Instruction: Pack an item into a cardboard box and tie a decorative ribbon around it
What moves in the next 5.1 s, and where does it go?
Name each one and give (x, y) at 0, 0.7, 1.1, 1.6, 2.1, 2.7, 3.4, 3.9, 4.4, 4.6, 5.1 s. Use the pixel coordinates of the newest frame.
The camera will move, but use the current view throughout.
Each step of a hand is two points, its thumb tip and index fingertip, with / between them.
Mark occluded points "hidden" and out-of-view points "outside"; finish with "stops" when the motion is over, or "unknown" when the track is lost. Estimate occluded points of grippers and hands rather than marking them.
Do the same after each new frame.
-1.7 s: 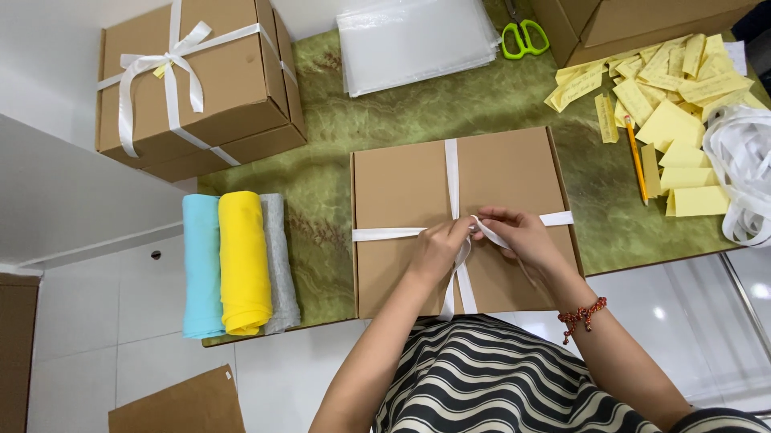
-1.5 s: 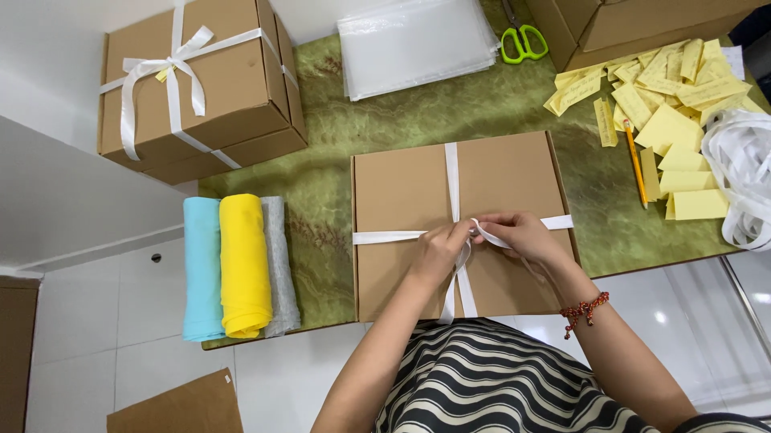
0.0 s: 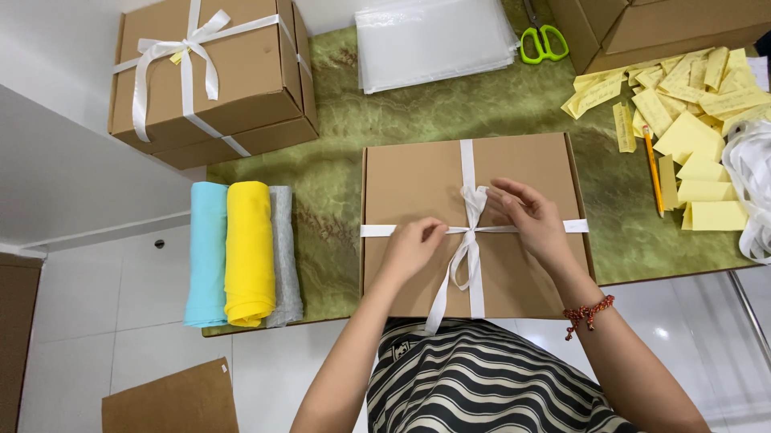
white ribbon tied in a bow: (471, 230) (475, 232) (476, 231) (475, 233) (475, 233) (441, 205) stops
folded yellow paper note: (667, 183) (667, 183) (667, 183) (667, 183) (667, 183) (667, 183) (667, 174) (624, 173) (540, 191) (529, 201) (515, 213)
orange pencil with eraser: (653, 171) (653, 171) (653, 171) (653, 171) (653, 171) (653, 171) (653, 171) (653, 171) (645, 163) (643, 166) (685, 179)
left hand: (445, 228)/(448, 232) (457, 220)/(462, 182) (453, 223)/(456, 190) (453, 261)/(441, 240) (452, 218)/(438, 220) (562, 218)/(564, 191) (552, 227)/(570, 214) (578, 204)/(572, 188) (527, 199)/(528, 194) (511, 209)/(512, 197) (497, 220)/(498, 214)
right hand: (500, 200)/(494, 183) (514, 245)/(512, 235) (523, 212)/(516, 200) (522, 210)/(515, 191) (547, 222)/(553, 198) (586, 236)/(593, 212) (666, 190)/(671, 189) (630, 178)/(626, 179) (637, 181)/(644, 172) (644, 194)/(660, 182) (637, 193)/(634, 194)

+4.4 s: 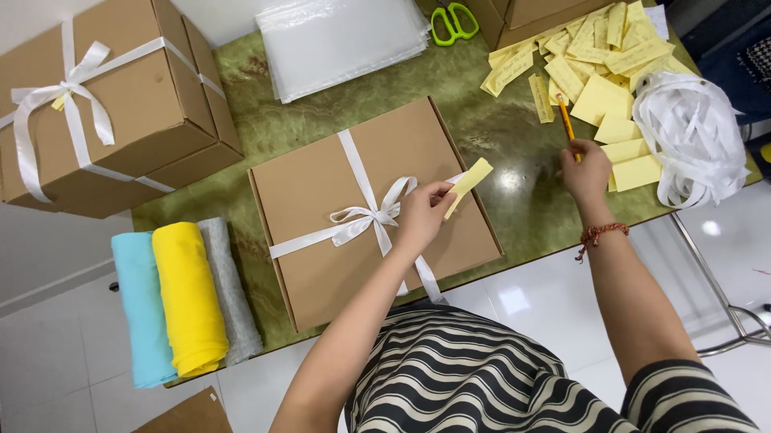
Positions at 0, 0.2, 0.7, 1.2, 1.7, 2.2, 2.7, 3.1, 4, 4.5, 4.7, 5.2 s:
folded yellow paper note: (467, 185) (459, 197) (450, 209) (437, 220) (420, 220) (430, 209) (426, 211) (425, 211) (427, 209) (427, 206) (424, 209) (429, 204)
orange pencil with eraser: (569, 130) (569, 132) (602, 144) (507, 193) (484, 189) (479, 197) (479, 195) (481, 201) (480, 198) (484, 177) (499, 184) (480, 186)
left hand: (456, 195)/(458, 189) (443, 208)/(442, 195) (434, 218)/(434, 212) (420, 237)/(421, 236) (409, 249)/(406, 231) (406, 249)/(405, 231) (400, 245)/(402, 234) (400, 245)/(403, 233) (398, 243)/(402, 235) (402, 242)/(407, 228) stops
right hand: (561, 152)/(566, 143) (570, 162)/(584, 148) (559, 169)/(556, 170) (446, 196)/(442, 196) (420, 205)/(421, 198) (415, 218)/(412, 212) (417, 218)/(414, 216) (412, 217)/(409, 209) (417, 216)/(416, 212) (421, 208)/(416, 207) (427, 202)/(423, 200) (418, 215)/(415, 212)

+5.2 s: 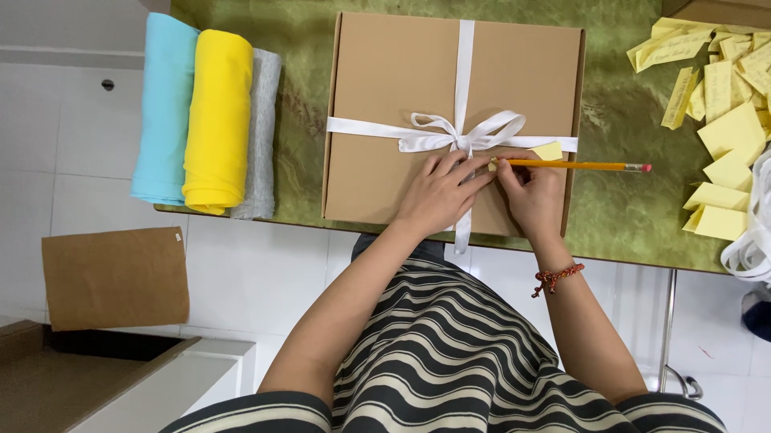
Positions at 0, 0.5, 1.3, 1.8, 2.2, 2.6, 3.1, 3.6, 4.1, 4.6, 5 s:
orange pencil with eraser: (573, 165) (571, 163) (577, 163) (582, 162) (600, 160) (590, 165) (582, 174) (588, 171) (594, 170) stops
right hand: (503, 164)/(500, 159) (504, 165)/(502, 161) (510, 164)/(508, 161) (514, 162)/(511, 159) (522, 154)/(520, 147) (518, 161)/(519, 153) (518, 163)/(518, 158) (522, 161)/(520, 157) stops

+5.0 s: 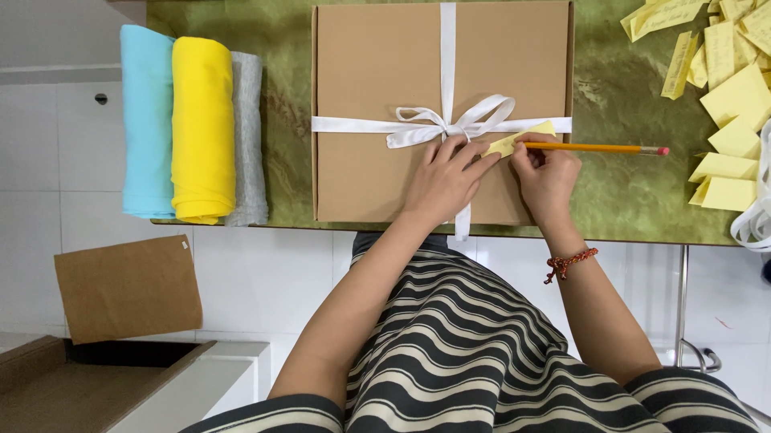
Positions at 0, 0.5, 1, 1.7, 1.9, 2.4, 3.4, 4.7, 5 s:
folded yellow paper note: (517, 140) (517, 141) (514, 142) (512, 147) (511, 148) (503, 155) (505, 153) stops
orange pencil with eraser: (592, 147) (595, 150) (595, 152) (626, 136) (627, 138) (620, 149) (584, 171) (589, 164) (610, 164)
left hand: (477, 174)/(493, 160) (477, 175)/(493, 161) (477, 175)/(492, 161) (474, 179)/(492, 165) (468, 183)/(486, 168) (465, 184)/(484, 171) (466, 183)/(483, 171) (491, 182)/(503, 162) (486, 183)/(501, 163)
right hand: (521, 147)/(519, 143) (522, 144)/(520, 140) (523, 143)/(521, 138) (542, 132)/(538, 129) (552, 131)/(546, 128) (532, 144)/(533, 140) (519, 154)/(519, 147) (528, 148)/(526, 143) (533, 145)/(533, 139)

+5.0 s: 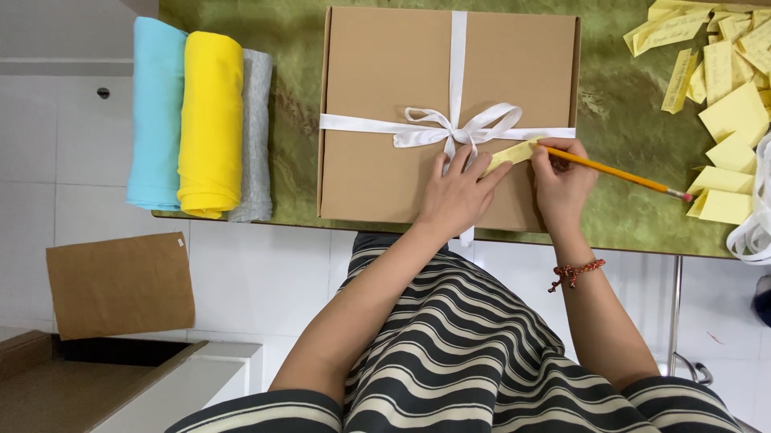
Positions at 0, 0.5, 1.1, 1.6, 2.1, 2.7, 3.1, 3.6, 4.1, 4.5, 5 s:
orange pencil with eraser: (612, 171) (592, 174) (600, 170) (601, 172) (598, 170) (614, 176) (569, 176) (563, 169) (568, 169) (577, 168) (628, 177)
left hand: (491, 186)/(506, 166) (482, 188)/(497, 170) (482, 187)/(498, 170) (481, 187)/(497, 169) (481, 188)/(497, 170) (463, 190)/(478, 179) stops
right hand: (538, 150)/(538, 144) (530, 155)/(529, 148) (536, 153)/(532, 149) (539, 152)/(536, 147) (538, 150)/(536, 144) (549, 147)/(546, 145) (499, 166)/(497, 162) (495, 170)/(492, 168) (497, 169)/(494, 166) (507, 165)/(502, 162) (548, 153)/(545, 147)

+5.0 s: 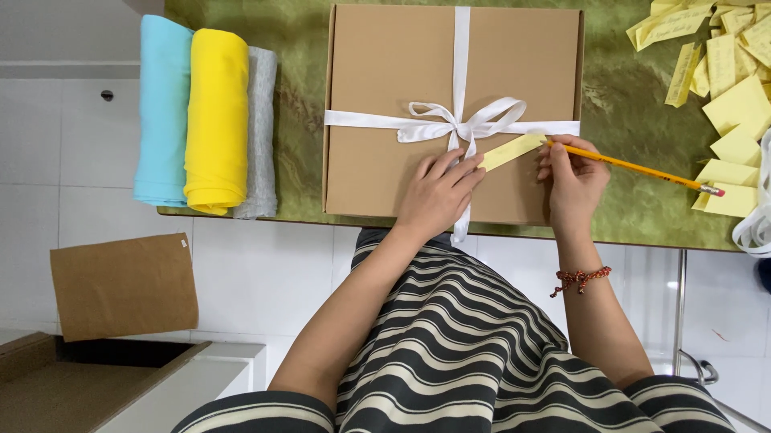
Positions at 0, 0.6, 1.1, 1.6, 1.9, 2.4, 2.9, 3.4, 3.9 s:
orange pencil with eraser: (632, 167) (585, 168) (577, 170) (583, 170) (581, 169) (583, 169) (587, 168) (591, 167) (600, 165)
right hand: (551, 145)/(549, 139) (512, 164)/(510, 160) (509, 166)/(505, 163) (515, 164)/(510, 162) (514, 163)/(509, 162) (517, 162)/(512, 161) (518, 161)/(515, 160) (523, 160)/(519, 157) (529, 158)/(525, 158)

